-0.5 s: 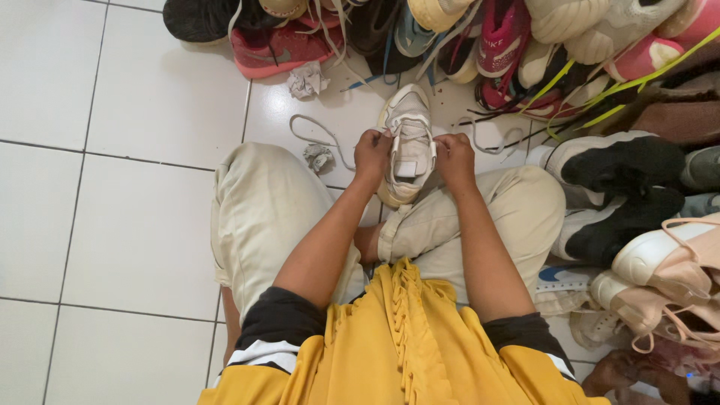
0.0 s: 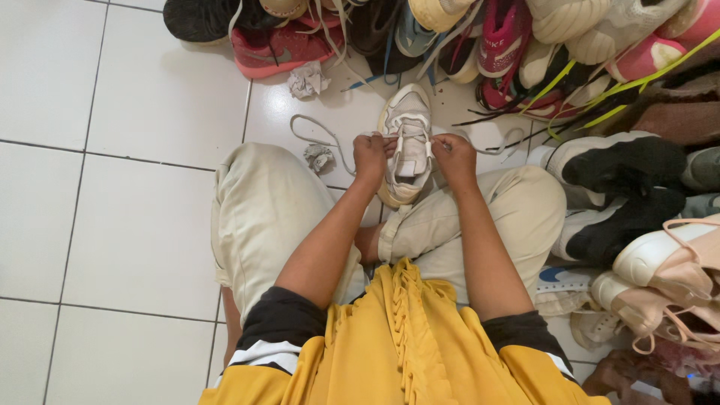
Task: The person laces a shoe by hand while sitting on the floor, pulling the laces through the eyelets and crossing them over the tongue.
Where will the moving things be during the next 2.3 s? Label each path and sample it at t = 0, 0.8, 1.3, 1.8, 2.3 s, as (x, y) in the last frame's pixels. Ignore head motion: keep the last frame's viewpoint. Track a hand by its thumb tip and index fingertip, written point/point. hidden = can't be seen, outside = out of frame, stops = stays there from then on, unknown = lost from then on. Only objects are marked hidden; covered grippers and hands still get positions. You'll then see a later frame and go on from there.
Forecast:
left hand: (380, 131)/(394, 139) (398, 142)/(393, 134) (393, 141)/(391, 143) (389, 140)/(391, 142) (388, 140)/(390, 143)

